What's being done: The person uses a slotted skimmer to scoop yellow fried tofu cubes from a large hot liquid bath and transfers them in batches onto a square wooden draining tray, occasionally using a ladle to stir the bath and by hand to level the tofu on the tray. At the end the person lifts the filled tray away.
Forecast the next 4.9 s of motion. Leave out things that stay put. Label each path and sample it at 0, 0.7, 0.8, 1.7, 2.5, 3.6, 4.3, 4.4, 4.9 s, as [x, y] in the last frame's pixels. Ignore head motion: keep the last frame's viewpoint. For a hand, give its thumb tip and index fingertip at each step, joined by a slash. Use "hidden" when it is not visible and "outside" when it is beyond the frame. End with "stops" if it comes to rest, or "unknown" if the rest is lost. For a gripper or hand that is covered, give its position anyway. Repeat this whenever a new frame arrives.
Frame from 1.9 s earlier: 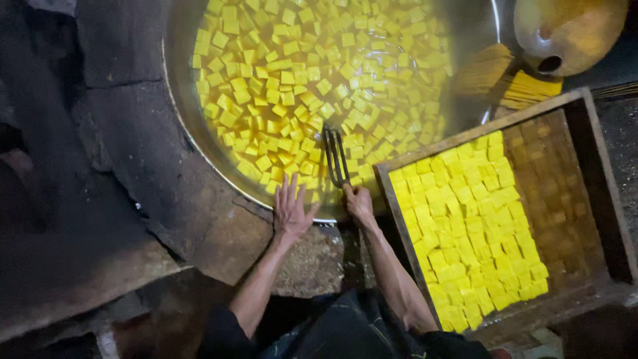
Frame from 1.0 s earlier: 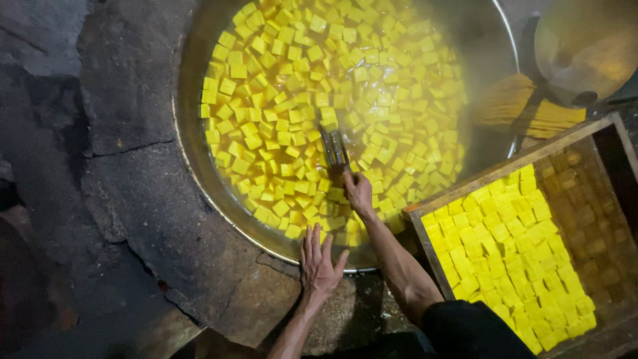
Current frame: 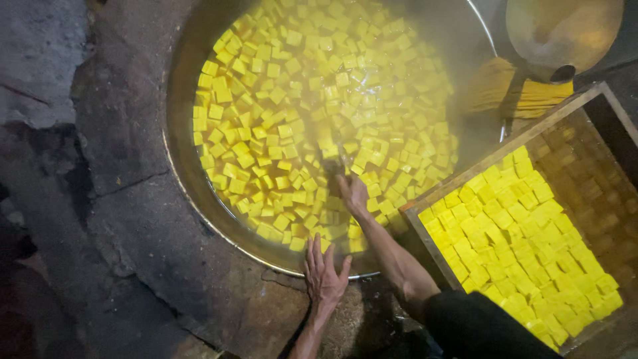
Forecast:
dark slotted skimmer: [334, 163] [483, 158] [553, 196] [605, 221] [404, 196] [331, 136] [344, 135] [344, 135] [344, 175]
row of yellow tofu cubes: [326, 140] [484, 132] [553, 170] [556, 172] [549, 168] stops
row of yellow tofu cubes: hidden hidden hidden hidden hidden [329, 104] [344, 116] [345, 111] [344, 163]
left hand: [349, 259]/[332, 243] [328, 249]/[316, 240] [326, 244]/[317, 234] [538, 188]/[549, 168] [315, 240]/[296, 227] [324, 266]/[307, 251] stops
right hand: [335, 172]/[342, 177] [500, 211]/[504, 206] [558, 240]/[565, 238] [590, 276]/[599, 267] [428, 246]/[420, 251] [332, 160]/[336, 172] [340, 150]/[347, 153] [344, 150]/[348, 153] [349, 193]/[355, 204]

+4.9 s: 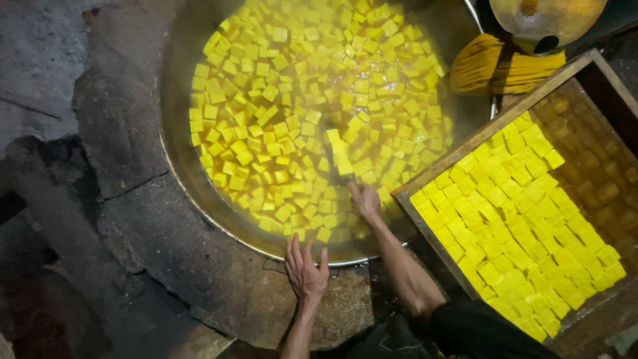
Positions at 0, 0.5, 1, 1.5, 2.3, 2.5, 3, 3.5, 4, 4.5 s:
dark slotted skimmer: [341, 163] [326, 128] [546, 193] [604, 204] outside [624, 260] [621, 251] [370, 177] [341, 166] [347, 138]
row of yellow tofu cubes: [340, 152] [321, 97] [548, 163] [573, 192] hidden hidden hidden hidden hidden hidden
left hand: [325, 251]/[309, 239] [317, 248]/[302, 238] [317, 242]/[305, 234] [360, 257]/[352, 249] [392, 263]/[383, 253] [384, 260]/[375, 251] [373, 259]/[365, 250] [356, 244]/[343, 231] [360, 253]/[352, 240] [362, 253]/[353, 244]
right hand: [346, 180]/[353, 191] [342, 159]/[340, 161] [559, 237]/[557, 234] [608, 245]/[618, 241] outside outside [628, 299]/outside [394, 214]/[385, 224] [346, 179]/[348, 196] [353, 164]/[356, 174]

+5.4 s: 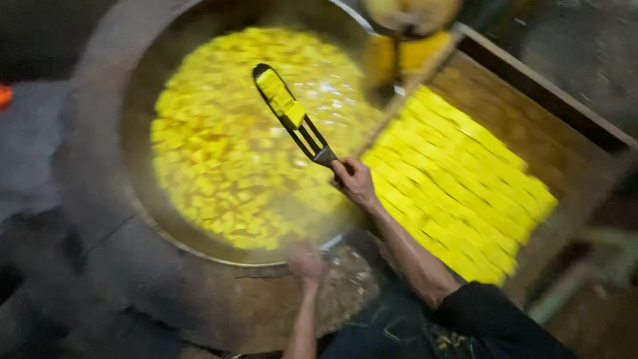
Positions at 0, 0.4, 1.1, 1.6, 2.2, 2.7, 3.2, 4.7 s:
dark slotted skimmer: [304, 130] [522, 189] [605, 196] [575, 261] [290, 186] [294, 175] [286, 155] [248, 135]
row of yellow tofu cubes: [281, 98] [506, 158] [531, 171] hidden hidden hidden hidden hidden
row of yellow tofu cubes: hidden hidden hidden hidden hidden hidden [274, 135] [229, 113]
left hand: [315, 241]/[304, 237] [310, 234]/[300, 228] [541, 189]/[542, 169] [483, 210]/[479, 188] [278, 246]/[253, 239] [310, 253]/[284, 238] [314, 257]/[297, 247] [298, 255]/[282, 244]
right hand: [335, 163]/[334, 169] [551, 231]/[554, 229] [612, 241]/[621, 241] [573, 296]/[564, 306] [324, 211]/[326, 219] [296, 186]/[305, 196] [294, 168]/[303, 171] [276, 162]/[278, 166]

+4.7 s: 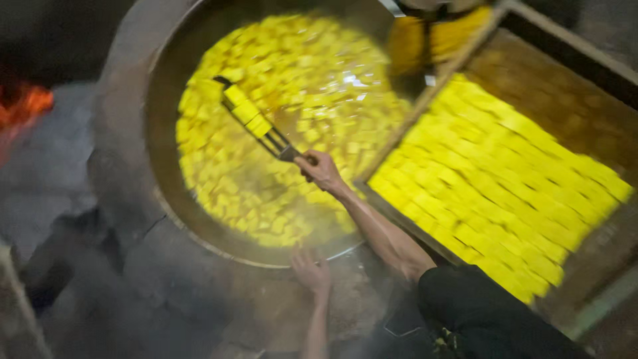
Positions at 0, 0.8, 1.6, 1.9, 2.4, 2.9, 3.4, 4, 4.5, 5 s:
dark slotted skimmer: [267, 133] [526, 97] [483, 119] [469, 109] [308, 168] [297, 139] [333, 127] [556, 124] [602, 229] [621, 263]
row of yellow tofu cubes: [247, 111] [503, 69] hidden hidden hidden hidden hidden hidden hidden hidden
yellow tofu cube: hidden hidden hidden hidden hidden [283, 109] [319, 73] [529, 83] [517, 86] hidden
left hand: [321, 252]/[305, 240] [353, 214]/[343, 204] [368, 201]/[358, 189] [214, 239]/[180, 248] [340, 249]/[314, 235] [345, 254]/[323, 242] [341, 252]/[320, 240] [378, 177]/[369, 160] [524, 98]/[529, 75] [502, 72]/[497, 62]
right hand: [296, 160]/[298, 163] [544, 129]/[550, 131] [508, 149]/[509, 159] [484, 168]/[480, 174] [321, 182]/[323, 195] [302, 156]/[309, 166] [351, 160]/[349, 163] [558, 182]/[568, 168] [582, 288]/[598, 276] [587, 318]/[599, 307]

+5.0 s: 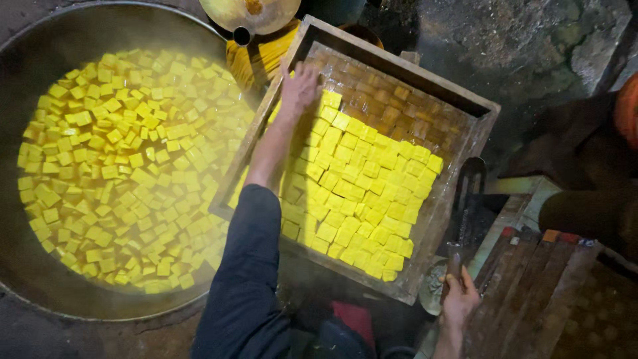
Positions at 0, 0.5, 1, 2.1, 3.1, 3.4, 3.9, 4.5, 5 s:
dark slotted skimmer: [464, 221] [432, 191] [179, 183] [16, 212] [171, 191] [193, 204] [170, 188] [143, 152] [335, 127]
row of yellow tofu cubes: hidden hidden hidden hidden [141, 170] [178, 189] [165, 176] [131, 120] [321, 101]
left hand: [325, 81]/[320, 73] [212, 193]/[207, 187] [186, 291]/[160, 289] [220, 284]/[192, 283] [216, 287]/[187, 284] [213, 287]/[184, 284] [213, 289]/[186, 286] [211, 288]/[182, 285] [201, 282]/[173, 282]
right hand: [450, 275]/[458, 263] [423, 227]/[422, 232] [223, 208]/[221, 222] [89, 235]/[101, 226] [186, 202]/[200, 209] [211, 225]/[223, 231] [174, 199]/[185, 214] [163, 186]/[167, 187] [365, 162]/[367, 169]

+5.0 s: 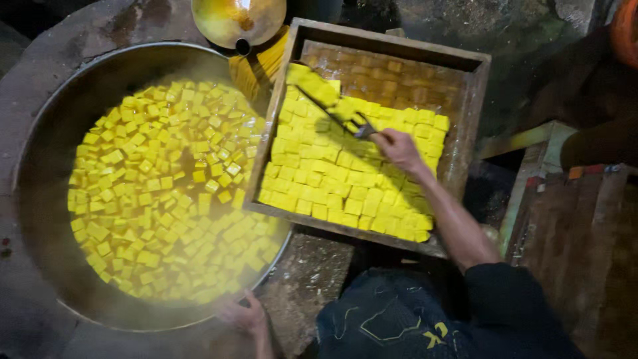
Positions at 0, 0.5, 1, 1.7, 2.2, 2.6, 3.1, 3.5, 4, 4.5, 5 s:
dark slotted skimmer: [339, 113] [392, 88] [415, 91] [405, 129] [391, 132] [376, 136] [394, 140] [381, 148] [386, 148] [384, 153] [367, 173]
row of yellow tofu cubes: [321, 93] [364, 92] hidden hidden hidden hidden hidden hidden hidden hidden hidden
left hand: [247, 285]/[223, 290] [276, 280]/[253, 281] [319, 270]/[298, 271] [234, 227]/[231, 215] [344, 273]/[331, 268] [272, 293]/[181, 296] [293, 287]/[219, 276] [290, 283]/[216, 271] [292, 284]/[213, 272] [303, 272]/[247, 246] [330, 259]/[311, 245]
right hand: [374, 138]/[377, 145] [423, 112]/[432, 108] [420, 118]/[424, 116] [410, 167]/[414, 162] [398, 178]/[404, 172] [409, 172]/[418, 166] [422, 168]/[428, 162] [418, 175]/[423, 163] [426, 178]/[432, 166] [420, 182]/[426, 173] [404, 198]/[411, 191]

